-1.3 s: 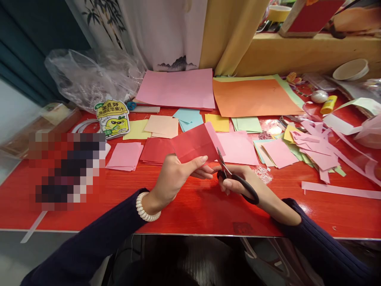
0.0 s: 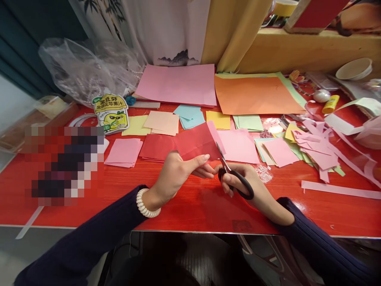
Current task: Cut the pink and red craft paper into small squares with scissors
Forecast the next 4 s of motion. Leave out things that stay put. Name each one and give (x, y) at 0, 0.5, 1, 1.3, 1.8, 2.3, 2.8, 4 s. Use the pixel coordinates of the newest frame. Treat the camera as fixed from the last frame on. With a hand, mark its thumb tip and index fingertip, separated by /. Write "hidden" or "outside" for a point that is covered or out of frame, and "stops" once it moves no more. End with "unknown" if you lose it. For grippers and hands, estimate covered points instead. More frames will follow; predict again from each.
black-handled scissors: (229, 172) (228, 172) (228, 171) (229, 171) (229, 171) (227, 170) (228, 169) (234, 184)
creased red paper square: (196, 143) (196, 144) (199, 148) (200, 151) (202, 152) (202, 154) (204, 155) (178, 137)
left hand: (210, 155)/(214, 170) (211, 156)/(213, 171) (214, 160)/(213, 175) (215, 162)/(215, 178) (216, 165)/(215, 179) (217, 166)/(217, 181) (218, 167)/(217, 182) (191, 149)/(189, 161)
right hand: (218, 175)/(215, 178) (214, 175)/(216, 179) (215, 173)/(217, 177) (219, 169)/(219, 149) (217, 170)/(220, 146) (217, 168)/(220, 147) (218, 167)/(218, 148) (219, 190)/(223, 152)

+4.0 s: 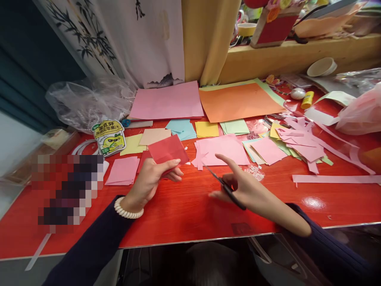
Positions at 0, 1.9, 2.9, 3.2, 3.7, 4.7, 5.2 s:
black-handled scissors: (226, 188) (203, 201) stops
creased red paper square: (168, 152) (203, 165) (211, 155) (208, 159) (203, 165) (209, 156) (210, 157)
rectangular pink paper sheets: (221, 149) (221, 149) (221, 149) (221, 149) (221, 149) (221, 149) (230, 149)
left hand: (181, 160)/(181, 171) (212, 176)/(211, 190) (118, 168)/(117, 170) (117, 174)/(116, 172) (187, 170)/(184, 165) (203, 152)/(195, 158) (207, 157)/(199, 146)
right hand: (213, 195)/(213, 159) (211, 168)/(216, 178) (217, 153)/(217, 161) (214, 156)/(215, 164) (207, 162)/(213, 171) (239, 147)/(239, 143) (230, 155)/(234, 140)

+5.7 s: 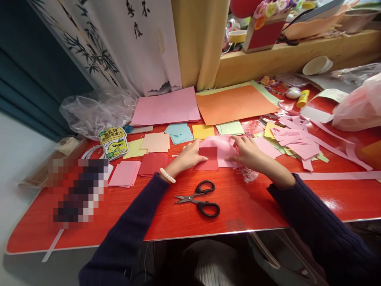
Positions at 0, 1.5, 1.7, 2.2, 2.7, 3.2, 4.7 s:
creased red paper square: (207, 158) (195, 158) (195, 158) (193, 154) (195, 154) (195, 155) (192, 151)
rectangular pink paper sheets: (222, 149) (209, 150) (208, 150) (206, 149) (207, 149) (207, 148) (204, 145)
left hand: (209, 158)/(207, 146) (192, 159)/(190, 146) (194, 159)/(191, 147) (191, 156)/(188, 149) (191, 156)/(191, 150) (192, 157)/(192, 151) (188, 152)/(190, 151)
right hand: (224, 156)/(230, 138) (220, 153)/(222, 146) (219, 153)/(219, 146) (218, 152)/(216, 145) (218, 151)/(217, 144) (221, 147)/(218, 139) (222, 145)/(215, 137)

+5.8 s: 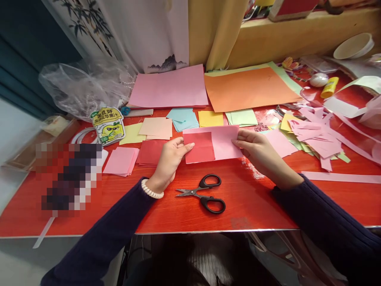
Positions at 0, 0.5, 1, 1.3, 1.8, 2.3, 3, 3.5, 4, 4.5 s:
creased red paper square: (199, 148) (198, 142) (201, 143) (200, 142) (200, 141) (201, 135) (202, 138) (204, 133) (208, 136) (192, 164)
rectangular pink paper sheets: (215, 142) (217, 138) (219, 137) (218, 137) (218, 135) (220, 131) (219, 133) (222, 130) (227, 128) (231, 121)
left hand: (197, 143)/(196, 143) (195, 142)/(195, 139) (196, 146)/(195, 144) (193, 145)/(190, 149) (194, 148)/(195, 146) (197, 143)/(192, 145) (196, 145)/(195, 148) (194, 142)/(192, 142) (195, 144)/(192, 140) (189, 147)/(183, 154)
right hand: (232, 141)/(225, 134) (235, 138)/(229, 129) (235, 137)/(229, 131) (235, 138)/(228, 131) (233, 138)/(226, 128) (229, 141)/(229, 143) (228, 142)/(230, 147) (230, 139)/(228, 143) (232, 137)/(228, 138) (240, 133)/(237, 136)

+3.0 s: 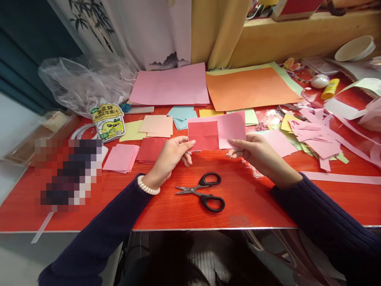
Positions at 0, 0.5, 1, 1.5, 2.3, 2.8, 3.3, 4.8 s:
creased red paper square: (203, 136) (205, 131) (208, 134) (193, 162) (154, 154) stops
rectangular pink paper sheets: (220, 131) (223, 128) (228, 126) (233, 119) (213, 141) (213, 142) (217, 139) (222, 129)
plain red paper square: hidden hidden hidden hidden (154, 147) (153, 147) (185, 139) (201, 142)
left hand: (197, 142)/(195, 146) (195, 140)/(193, 140) (196, 141)/(193, 138) (191, 145)/(184, 152) (150, 149)/(148, 136) (146, 142)/(140, 143) (180, 132)/(179, 133) (194, 138)/(189, 139)
right hand: (229, 140)/(230, 145) (231, 138)/(229, 141) (234, 135)/(229, 137) (241, 132)/(238, 134) (226, 144)/(231, 158) (226, 145)/(231, 157) (226, 144)/(231, 153) (232, 139)/(224, 134)

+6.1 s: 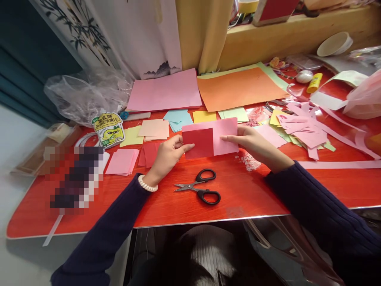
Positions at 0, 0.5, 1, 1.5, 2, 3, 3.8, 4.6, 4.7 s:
left hand: (194, 145)/(182, 150) (194, 145)/(184, 151) (193, 147)/(190, 146) (192, 147)/(186, 152) (191, 144)/(182, 149) (198, 147)/(188, 156) (192, 148)/(192, 147) (191, 149)/(188, 149) (191, 149)/(189, 150)
right hand: (222, 138)/(218, 135) (224, 136)/(218, 133) (224, 138)/(218, 131) (223, 140)/(218, 132) (235, 135)/(227, 140) (212, 154)/(209, 154) (221, 135)/(220, 124) (221, 139)/(218, 127) (221, 139)/(218, 128)

